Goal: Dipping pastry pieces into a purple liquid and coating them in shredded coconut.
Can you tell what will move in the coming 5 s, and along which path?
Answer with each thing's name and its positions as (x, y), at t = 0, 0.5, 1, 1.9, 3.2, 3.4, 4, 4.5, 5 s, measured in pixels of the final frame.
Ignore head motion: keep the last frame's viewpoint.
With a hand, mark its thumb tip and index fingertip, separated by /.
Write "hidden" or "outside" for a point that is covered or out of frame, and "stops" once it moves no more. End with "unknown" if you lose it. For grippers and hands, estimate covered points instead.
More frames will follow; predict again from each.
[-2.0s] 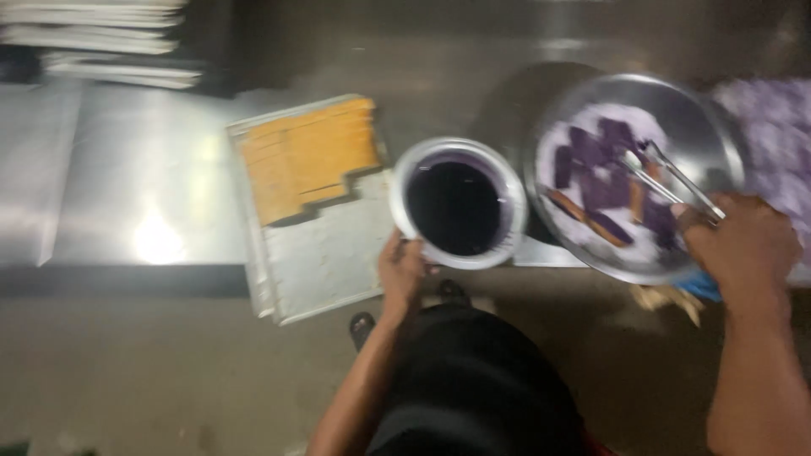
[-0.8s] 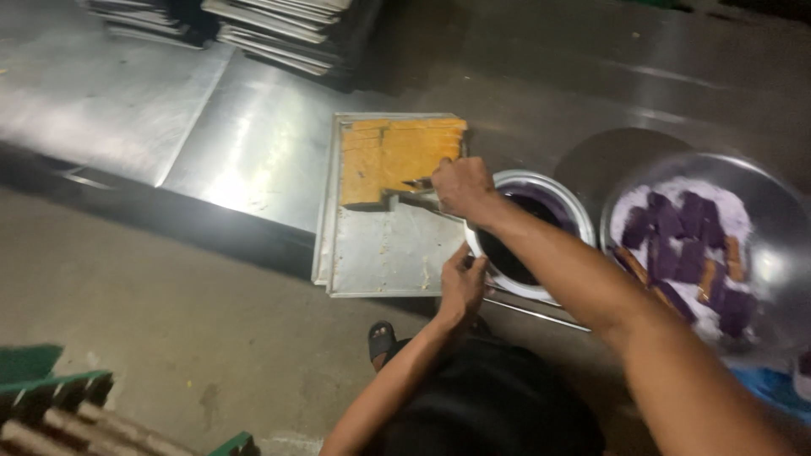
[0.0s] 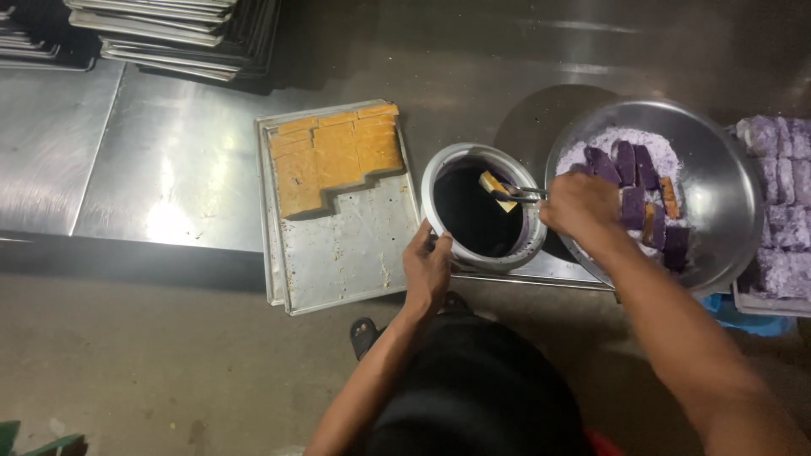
metal tongs: (526, 195) (523, 200) (520, 199) (523, 198) (590, 220) (669, 228) (686, 218) (594, 174) (424, 164)
small metal pot of purple liquid: (484, 208) (488, 207) (488, 204) (489, 204) (519, 200) (521, 201) (513, 204) (484, 211) (475, 213)
pastry piece: (497, 190) (501, 200) (501, 199) (488, 179) (535, 193) (599, 215) (606, 241) stops
left hand: (447, 233)/(446, 212) (451, 233)/(449, 210) (451, 232)/(451, 210) (453, 232)/(451, 212) (448, 236)/(445, 217) (450, 238)/(446, 217) (446, 239)/(446, 220) (435, 242)/(431, 222) (436, 245)/(440, 234)
right hand: (542, 208)/(560, 208) (537, 214)/(548, 209) (537, 215)/(549, 209) (537, 218)/(550, 209) (596, 250)/(600, 234) (677, 262)/(686, 248) (688, 247)/(710, 225) (591, 216)/(621, 183) (428, 195)/(454, 160)

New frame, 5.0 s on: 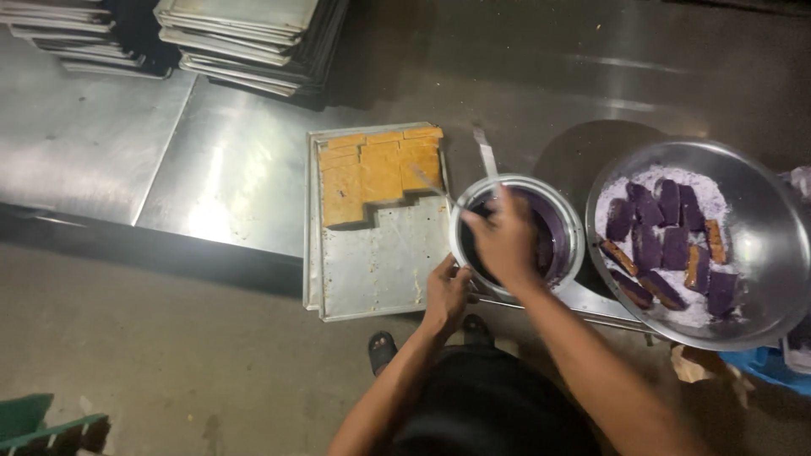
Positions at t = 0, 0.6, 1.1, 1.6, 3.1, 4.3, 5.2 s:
metal tongs: (469, 187) (418, 178) (474, 187) stops
small metal pot of purple liquid: (517, 238) (578, 217) stops
large steel bowl of shredded coconut: (697, 244) (697, 244) (697, 244) (697, 244) (742, 147) (704, 223) (699, 171)
left hand: (470, 265)/(474, 254) (441, 285)/(430, 269) (465, 325)/(464, 313) (526, 329)/(519, 305) (594, 318)/(572, 307) (609, 310)/(593, 297) (619, 312)/(602, 299)
right hand: (466, 216)/(494, 183) (429, 184)/(427, 189) (547, 267)/(559, 250) (623, 321)/(642, 293) (657, 255)/(656, 256) (646, 312)/(657, 311) (654, 301)/(658, 302)

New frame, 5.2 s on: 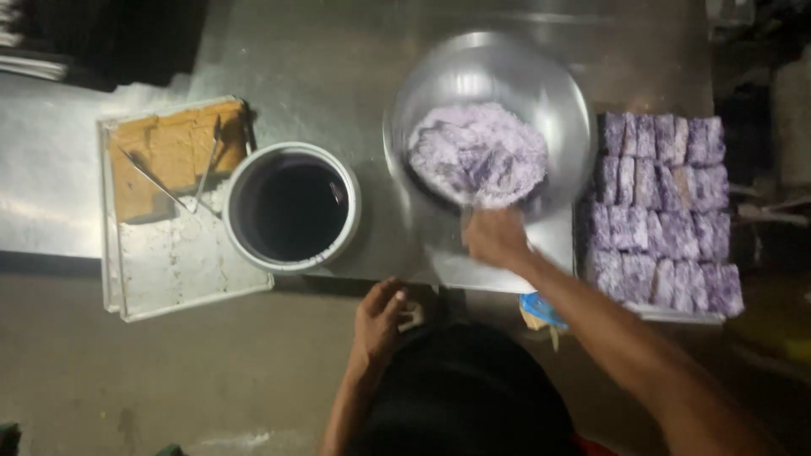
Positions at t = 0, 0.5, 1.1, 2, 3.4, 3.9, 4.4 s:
large steel bowl of shredded coconut: (489, 133) (490, 183) (480, 191) (480, 191) (488, 203) (498, 203) (506, 199)
coconut-coated purple pastry piece: hidden hidden (505, 178) (492, 160) (643, 182) (653, 190) (653, 190)
left hand: (401, 295)/(400, 280) (398, 292)/(396, 277) (407, 285)/(403, 270) (389, 286)/(388, 277) (413, 277)/(409, 269) (416, 277)/(416, 274) (382, 286)/(384, 279)
right hand: (477, 271)/(483, 271) (481, 264)/(480, 260) (502, 183)/(515, 182) (505, 180)/(514, 162) (636, 188)/(662, 179) (498, 191)/(504, 182) (505, 182)/(517, 171)

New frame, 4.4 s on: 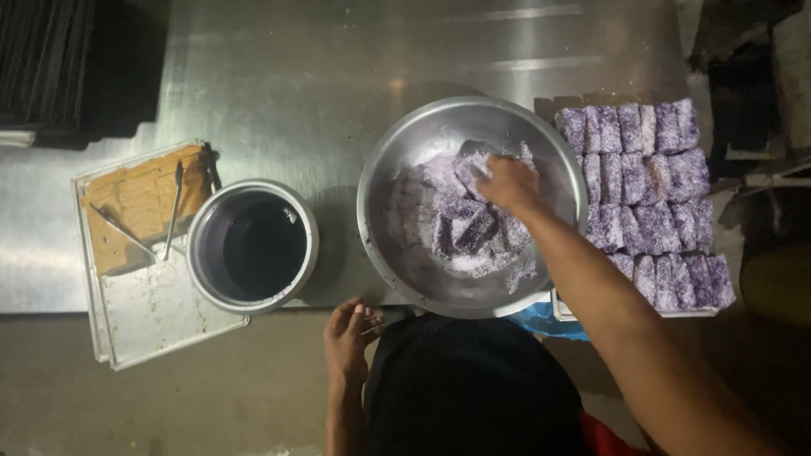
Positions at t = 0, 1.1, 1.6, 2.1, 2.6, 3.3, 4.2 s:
coconut-coated purple pastry piece: (474, 175) (643, 182) (648, 175) stops
coconut-coated purple pastry piece: hidden hidden hidden (460, 237) (478, 176) (554, 153) (668, 175)
left hand: (359, 306)/(362, 298) (386, 301)/(390, 298) (392, 297)/(396, 292) (368, 312)/(371, 306) (355, 311)/(359, 304) (372, 301)/(377, 296) (383, 303)/(389, 299)
right hand: (476, 184)/(488, 171) (651, 181)/(661, 175) (554, 192)/(558, 172) (483, 246)/(471, 235) (488, 186)/(492, 171) (542, 167)/(557, 145) (659, 181)/(683, 166)

